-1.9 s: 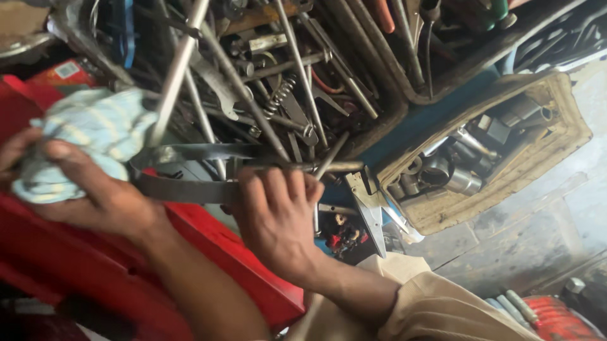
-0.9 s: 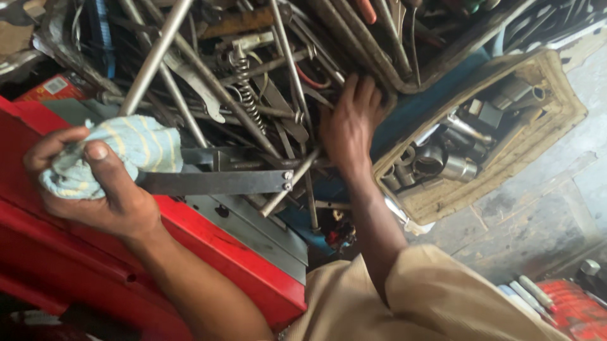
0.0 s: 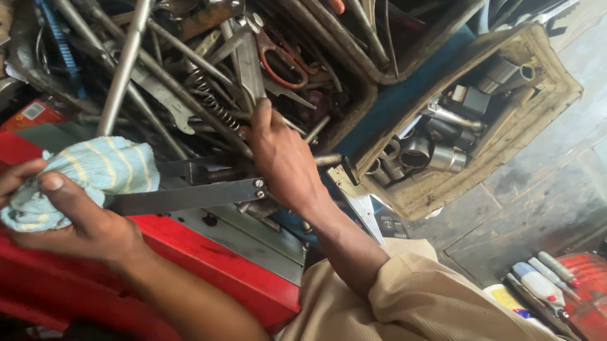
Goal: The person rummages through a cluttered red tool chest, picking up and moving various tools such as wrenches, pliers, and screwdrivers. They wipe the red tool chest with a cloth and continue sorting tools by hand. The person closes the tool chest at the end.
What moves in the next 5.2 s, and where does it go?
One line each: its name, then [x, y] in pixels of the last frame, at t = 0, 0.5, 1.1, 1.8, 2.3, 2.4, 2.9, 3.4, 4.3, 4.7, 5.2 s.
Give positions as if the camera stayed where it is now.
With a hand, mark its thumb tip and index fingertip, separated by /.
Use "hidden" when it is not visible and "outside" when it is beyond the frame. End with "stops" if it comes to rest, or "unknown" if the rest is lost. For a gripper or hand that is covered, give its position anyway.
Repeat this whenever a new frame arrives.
light blue striped cloth: [85, 180] [95, 178] [84, 175] [84, 170] [70, 179] [74, 175] [94, 155] [87, 163] [85, 202] [80, 180] [48, 180]
silver locking pliers: [360, 204] [360, 204] [360, 204] [360, 204] [360, 204] [360, 204] [360, 204] [360, 204] [370, 200] [378, 219] [447, 226]
red-handled scissors: [280, 59] [280, 59] [267, 61] [255, 63] [203, 72] [215, 66] [238, 49] [234, 54] [268, 72] stops
left hand: [55, 182]/[31, 176] [66, 176]/[54, 168] [56, 174]/[44, 162] [53, 162]/[47, 154] [22, 180]/[16, 167] [24, 176]/[18, 163] [44, 158]/[29, 147] [36, 160]/[24, 153] [48, 188]/[39, 182] [58, 157]/[46, 159] [38, 152]/[19, 160]
right hand: [246, 131]/[262, 115] [284, 122]/[284, 99] [278, 92]/[312, 64] [263, 77]/[292, 75] [202, 112]/[211, 121] [205, 114]/[207, 116] [212, 102]/[219, 102] [207, 106]/[222, 104] [389, 240]/[410, 206] [381, 250]/[413, 218] [467, 264]/[444, 209]

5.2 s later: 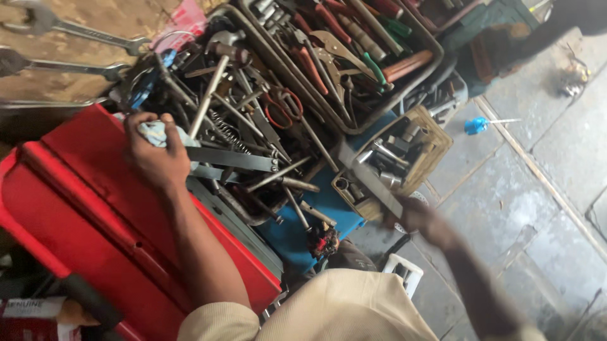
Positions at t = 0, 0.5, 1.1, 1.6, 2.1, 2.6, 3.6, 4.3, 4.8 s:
light blue striped cloth: [161, 134] [157, 140] [156, 150] [136, 281] outside [196, 334] [185, 334] [195, 335] [186, 339]
metal strap filter wrench: [247, 166] [247, 166] [238, 175] [237, 231] [211, 112] [219, 69] [212, 89] stops
silver locking pliers: [375, 185] [329, 72] [297, 91] stops
steel-handled hammer: [211, 87] [211, 87] [211, 87] [211, 87] [211, 87] [211, 87] [205, 80] [199, 98] [194, 114]
left hand: [167, 116]/[154, 121] [168, 122]/[155, 124] [168, 132]/[159, 128] [115, 248]/[79, 250] outside [204, 319]/[187, 326] [192, 322]/[174, 332] [198, 321]/[182, 330] [185, 326]/[172, 334]
right hand: [397, 219]/[380, 194] [343, 98]/[364, 64] [269, 197]/[270, 173] [253, 223]/[231, 200] [256, 151]/[255, 151] [266, 89]/[268, 72] [234, 124]/[242, 117] [178, 102]/[163, 89] [252, 95]/[253, 101]

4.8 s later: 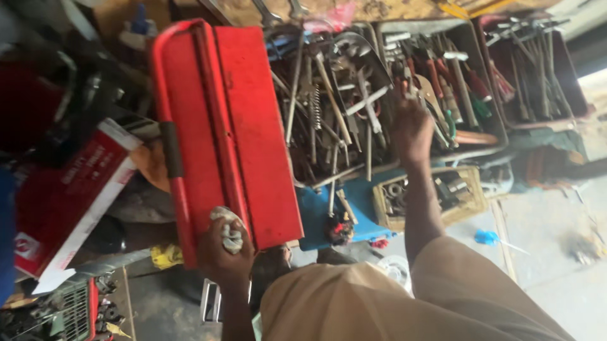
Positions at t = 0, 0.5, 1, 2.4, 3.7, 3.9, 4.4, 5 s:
metal strap filter wrench: [362, 85] [359, 79] [366, 81] [366, 81] [383, 72] [386, 45] [407, 38] [380, 76]
right hand: [400, 106]/[394, 111] [351, 109]/[356, 102] [291, 121]/[296, 121] [324, 142]/[326, 140] [390, 101]/[390, 107] [385, 91]/[388, 99] [412, 87]/[412, 101] [381, 103]/[381, 106]

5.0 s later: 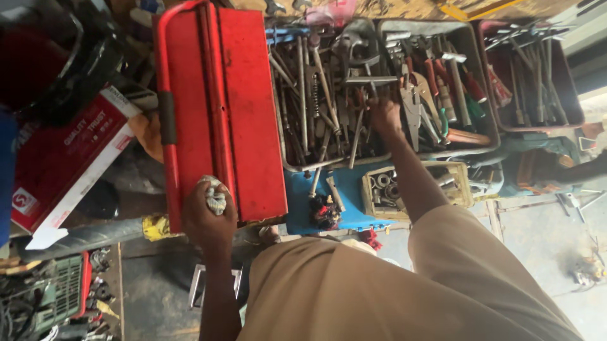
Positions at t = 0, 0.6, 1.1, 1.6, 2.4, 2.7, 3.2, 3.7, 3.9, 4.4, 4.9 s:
light blue striped cloth: [214, 194] [216, 197] [212, 197] [211, 195] [208, 194] [212, 196] [215, 197] [208, 188] [210, 182] [212, 184] [216, 184]
metal strap filter wrench: [368, 71] [377, 63] [377, 63] [377, 63] [372, 72] [366, 74] [356, 82] stops
steel-handled hammer: [325, 83] [325, 83] [320, 62] [340, 46] [325, 94] stops
blue-handled pliers: [285, 35] [285, 35] [285, 35] [285, 35] [285, 35] [285, 35] [292, 39] [294, 26] [328, 37] [378, 71] [421, 99]
left hand: [220, 186]/[207, 182] [222, 188]/[208, 184] [219, 190]/[205, 186] [218, 189]/[204, 184] [215, 184]/[201, 180] [219, 186]/[206, 182] [222, 190]/[207, 186] [211, 178]/[200, 178] [214, 172]/[203, 175] [217, 175]/[207, 176] [219, 177]/[210, 176]
right hand: [371, 99]/[371, 103] [322, 79]/[326, 78] [319, 81]/[323, 76] [336, 62]/[346, 65] [366, 105]/[379, 102] [368, 103]/[374, 100] [299, 52]/[298, 37] [282, 41]/[290, 36] [329, 60]/[334, 50] [449, 111]/[449, 89] [414, 132]/[433, 116]

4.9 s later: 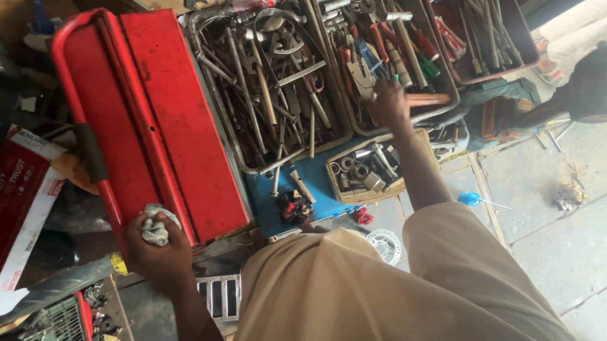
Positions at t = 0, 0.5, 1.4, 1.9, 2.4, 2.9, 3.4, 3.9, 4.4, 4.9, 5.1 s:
light blue striped cloth: [157, 225] [156, 228] [163, 233] [165, 241] [169, 237] [163, 227] [159, 227] [156, 229] [152, 233] [248, 192] [273, 160]
silver locking pliers: [362, 78] [369, 52] hidden hidden hidden hidden hidden hidden hidden hidden hidden
long steel socket: [303, 187] [303, 187] [303, 187] [303, 187] [303, 187] [303, 187] [303, 187] [295, 171] [300, 164] [322, 162] [332, 160]
left hand: [159, 217]/[149, 220] [158, 217]/[147, 221] [164, 220]/[149, 223] [166, 231]/[152, 236] [169, 224]/[155, 228] [164, 219]/[150, 220] [161, 215]/[147, 216] [160, 218]/[145, 219] [155, 221]/[140, 222] [262, 187]/[251, 176] [278, 152]/[273, 143]
right hand: [365, 98]/[380, 76] [359, 76]/[378, 62] outside/[348, 5] [332, 17]/[341, 4] outside [316, 49]/[316, 53] [291, 177]/[291, 165] [297, 181]/[303, 172] [298, 172]/[296, 180] [256, 217]/[245, 204] [283, 195]/[271, 177]

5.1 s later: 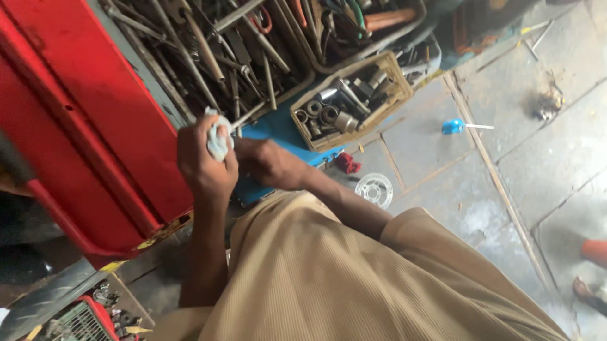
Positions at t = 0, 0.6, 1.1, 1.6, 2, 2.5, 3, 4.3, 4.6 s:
light blue striped cloth: [218, 135] [159, 35] [146, 32] [133, 28] [108, 18] [39, 19] [41, 16] [43, 4] [47, 8]
steel-handled hammer: [204, 45] [204, 45] [204, 45] [204, 45] [204, 45] [204, 45] [204, 45] [193, 32] [200, 29]
long steel socket: [296, 124] [324, 116] [304, 103] stops
long steel T-handle wrenches: [239, 116] [239, 116] [239, 116] [228, 113] [221, 95] [223, 86] [166, 46] [150, 52] [150, 52]
left hand: [222, 125]/[213, 116] [160, 23]/[151, 23] unknown
right hand: [243, 171]/[224, 154] [331, 105]/[326, 93] [236, 119]/[241, 119] [224, 120]/[230, 124] [236, 120]/[241, 127] [260, 144]/[259, 151] [200, 100]/[198, 89] [213, 78]/[220, 80] [226, 79]/[234, 83]

